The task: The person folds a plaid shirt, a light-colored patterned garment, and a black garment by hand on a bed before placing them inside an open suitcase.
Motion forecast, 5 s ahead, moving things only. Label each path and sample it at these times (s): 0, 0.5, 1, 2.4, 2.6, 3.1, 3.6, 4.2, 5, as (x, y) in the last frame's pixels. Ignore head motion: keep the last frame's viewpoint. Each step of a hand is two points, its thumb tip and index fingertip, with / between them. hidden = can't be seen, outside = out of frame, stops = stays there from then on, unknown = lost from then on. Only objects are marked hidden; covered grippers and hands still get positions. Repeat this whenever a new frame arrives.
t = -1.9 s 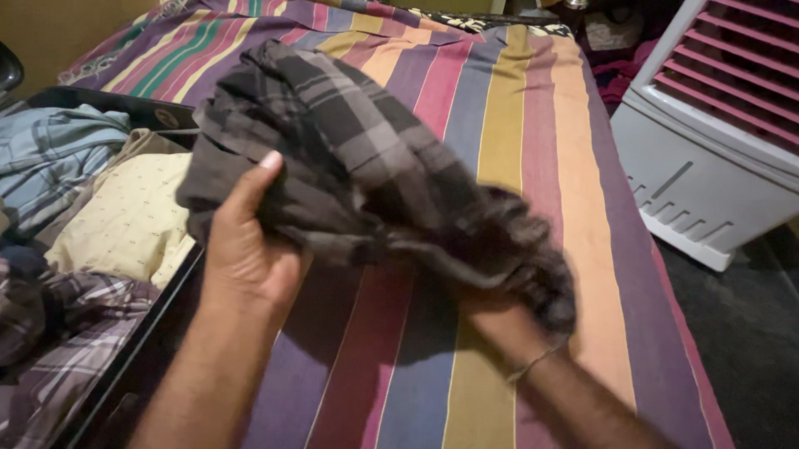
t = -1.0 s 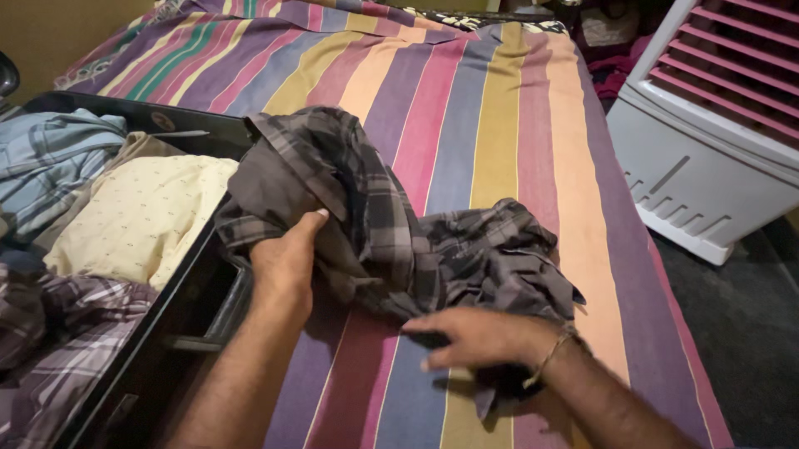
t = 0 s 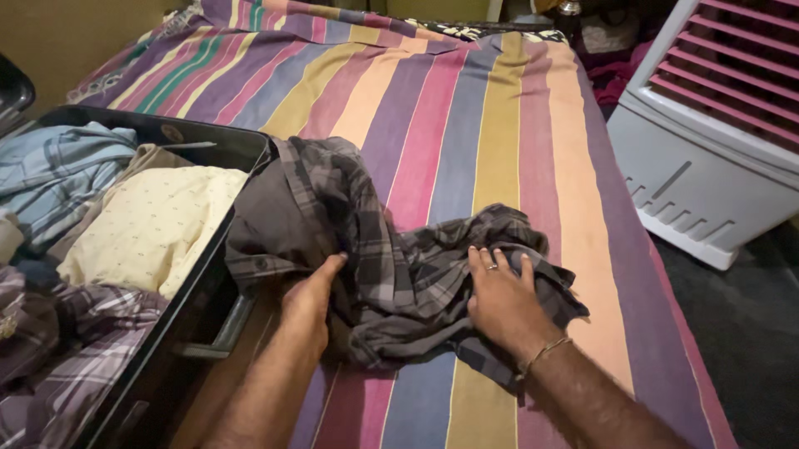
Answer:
dark gray plaid shirt: (387, 268) (400, 248) (410, 235) (395, 251) (398, 252) (368, 242) (349, 272) (422, 258) (428, 269)
left hand: (341, 258)/(335, 274) (338, 218)/(372, 215) (330, 219)/(350, 213) (329, 235)/(342, 236) (340, 213)/(359, 211) (337, 187)/(371, 190) (260, 155)/(294, 145) (414, 255)/(444, 263) (377, 323)/(397, 324)
right hand: (478, 300)/(478, 247) (364, 411)/(345, 390) (419, 303)/(417, 283) (483, 247)/(484, 241) (476, 248)/(484, 208) (399, 370)/(393, 290) (411, 305)/(398, 279) (474, 237)/(446, 245) (484, 234)/(458, 235)

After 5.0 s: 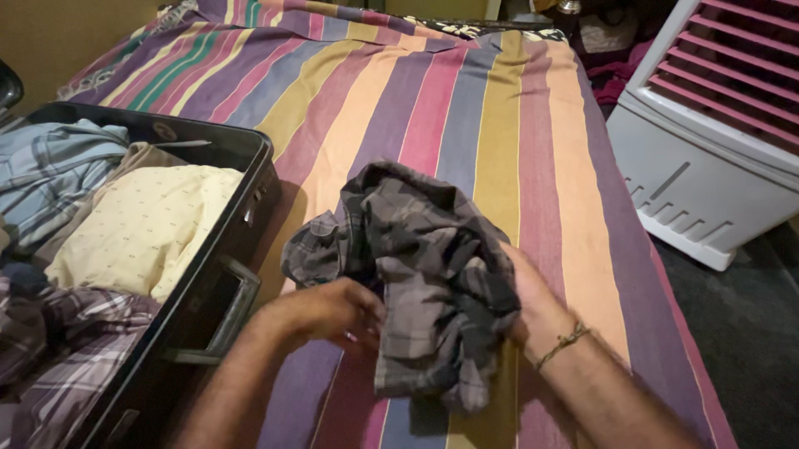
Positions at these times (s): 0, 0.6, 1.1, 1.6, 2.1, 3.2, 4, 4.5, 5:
dark gray plaid shirt: (418, 274) (349, 306) (347, 308) (368, 311) (439, 255) (457, 268) (444, 283) (467, 242) (466, 252)
left hand: (368, 331)/(388, 331) (347, 226)/(377, 236) (387, 245)/(405, 253) (375, 270)/(379, 285) (355, 211)/(308, 141) (415, 255)/(412, 230) (420, 306)/(428, 269) (469, 275)/(442, 240) (413, 303)/(404, 271)
right hand: (474, 237)/(448, 240) (409, 328)/(401, 309) (406, 328)/(392, 289) (424, 316)/(390, 290) (497, 244)/(464, 197) (483, 240)/(471, 194) (452, 252)/(453, 197) (474, 218)/(482, 203) (492, 214)/(501, 198)

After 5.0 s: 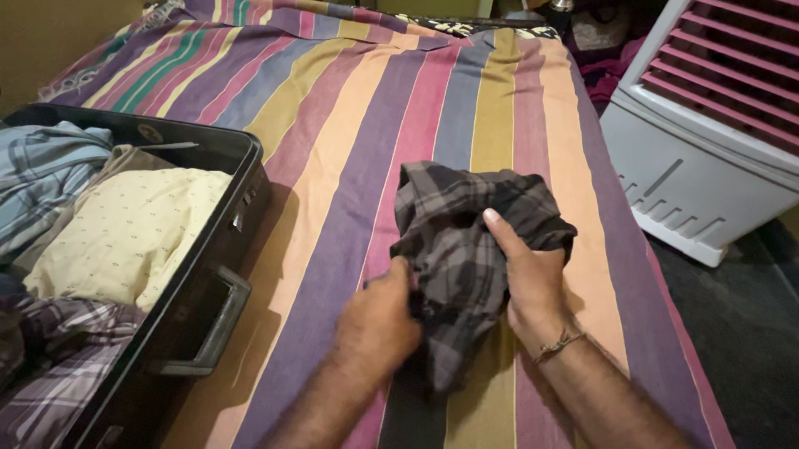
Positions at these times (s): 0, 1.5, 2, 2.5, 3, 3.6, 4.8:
dark gray plaid shirt: (464, 256) (358, 237) (360, 253) (370, 292) (408, 263) (453, 298) (410, 299)
left hand: (410, 308)/(401, 276) (338, 237)/(367, 228) (322, 226)/(348, 227) (356, 263)/(372, 265) (351, 221)/(405, 221) (386, 256)/(440, 266) (357, 268)/(354, 267)
right hand: (490, 216)/(500, 199) (406, 278)/(441, 211) (391, 320)/(381, 299) (431, 301)/(445, 233) (345, 387)/(333, 363) (405, 309)/(396, 294) (533, 232)/(525, 238)

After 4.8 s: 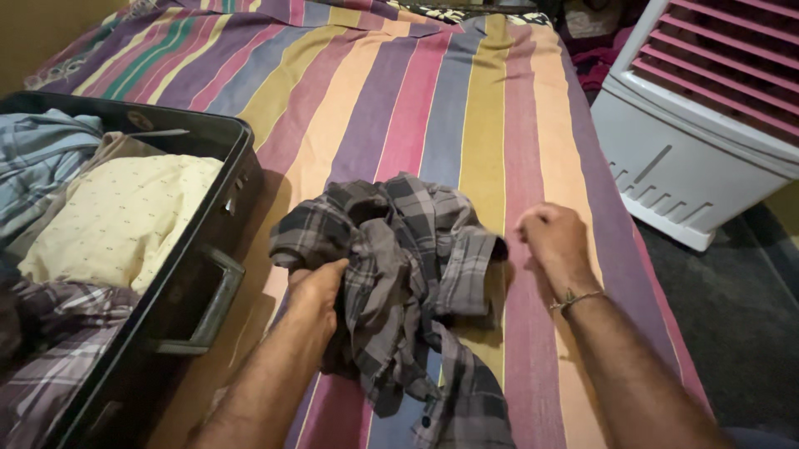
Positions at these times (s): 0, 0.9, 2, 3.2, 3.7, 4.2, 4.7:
dark gray plaid shirt: (399, 287) (383, 288) (434, 251) (396, 292) (396, 290) (392, 284) (413, 267)
left hand: (348, 256)/(344, 255) (356, 262)/(342, 248) (369, 222)/(359, 222) (406, 269)/(388, 232) (387, 253)/(373, 218) (381, 237)/(328, 193) (352, 238)/(308, 225)
right hand: (521, 220)/(512, 226) (405, 284)/(408, 256) (453, 230)/(466, 193) (417, 318)/(398, 251) (410, 316)/(413, 241) (436, 315)/(407, 242) (466, 247)/(441, 203)

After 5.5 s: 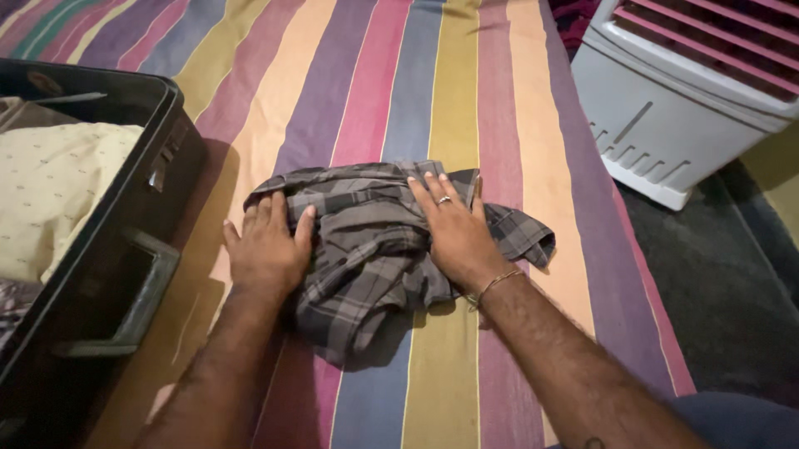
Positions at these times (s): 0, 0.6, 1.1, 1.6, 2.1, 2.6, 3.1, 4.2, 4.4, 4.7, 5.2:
dark gray plaid shirt: (381, 249) (373, 248) (357, 229) (337, 226) (353, 224) (323, 207) (284, 190) outside outside outside (307, 165)
left hand: (316, 212)/(276, 185) (306, 216)/(281, 221) (319, 186)/(314, 157) (297, 128)/(267, 69) (217, 187)/(182, 121) (116, 168)/(132, 137) (162, 163)/(125, 85) unknown
right hand: (442, 229)/(415, 179) (396, 291)/(399, 177) (447, 239)/(466, 162) (492, 136)/(483, 115) (533, 141)/(519, 110) (557, 107)/(532, 118) outside (103, 117)/(147, 59) (249, 136)/(264, 130) (473, 41)/(453, 6) (396, 24)/outside

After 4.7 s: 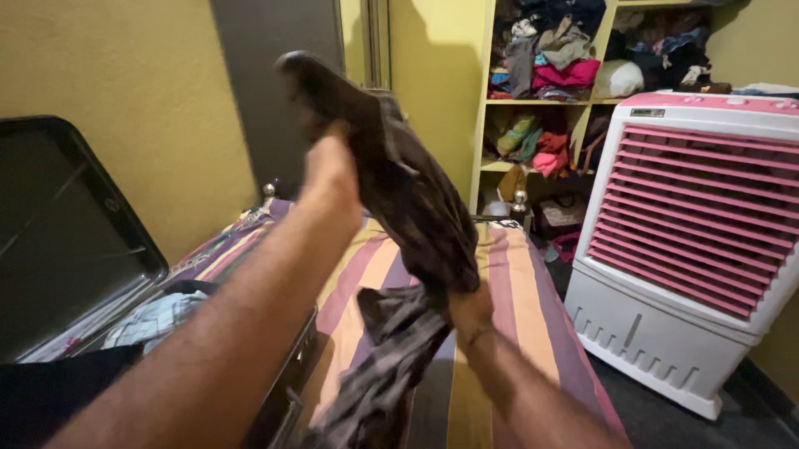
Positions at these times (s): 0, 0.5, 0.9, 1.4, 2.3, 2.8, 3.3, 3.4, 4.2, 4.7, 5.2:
dark gray plaid shirt: (418, 231) (401, 333) (384, 339) (369, 341) (383, 316) (396, 303) (401, 326) (402, 353) (391, 370) (385, 330) (400, 284)
left hand: (353, 126)/(365, 130) (292, 261)/(249, 264) (375, 322)/(348, 264) (369, 319)/(374, 278) (381, 259)/(385, 279) (359, 294)/(383, 301) (402, 338)/(409, 330) (399, 352)/(401, 339) (379, 349)/(396, 351) (367, 348)/(326, 354) (371, 352)/(337, 355)
right hand: (476, 272)/(464, 257) (441, 274)/(439, 252) (386, 282)/(388, 246) (395, 283)/(374, 219) (381, 333)/(383, 313) (387, 314)/(399, 271) (396, 292)/(442, 291) (385, 316)/(420, 320) (389, 374)/(414, 337) (393, 314)/(393, 269) (431, 318)/(419, 297)

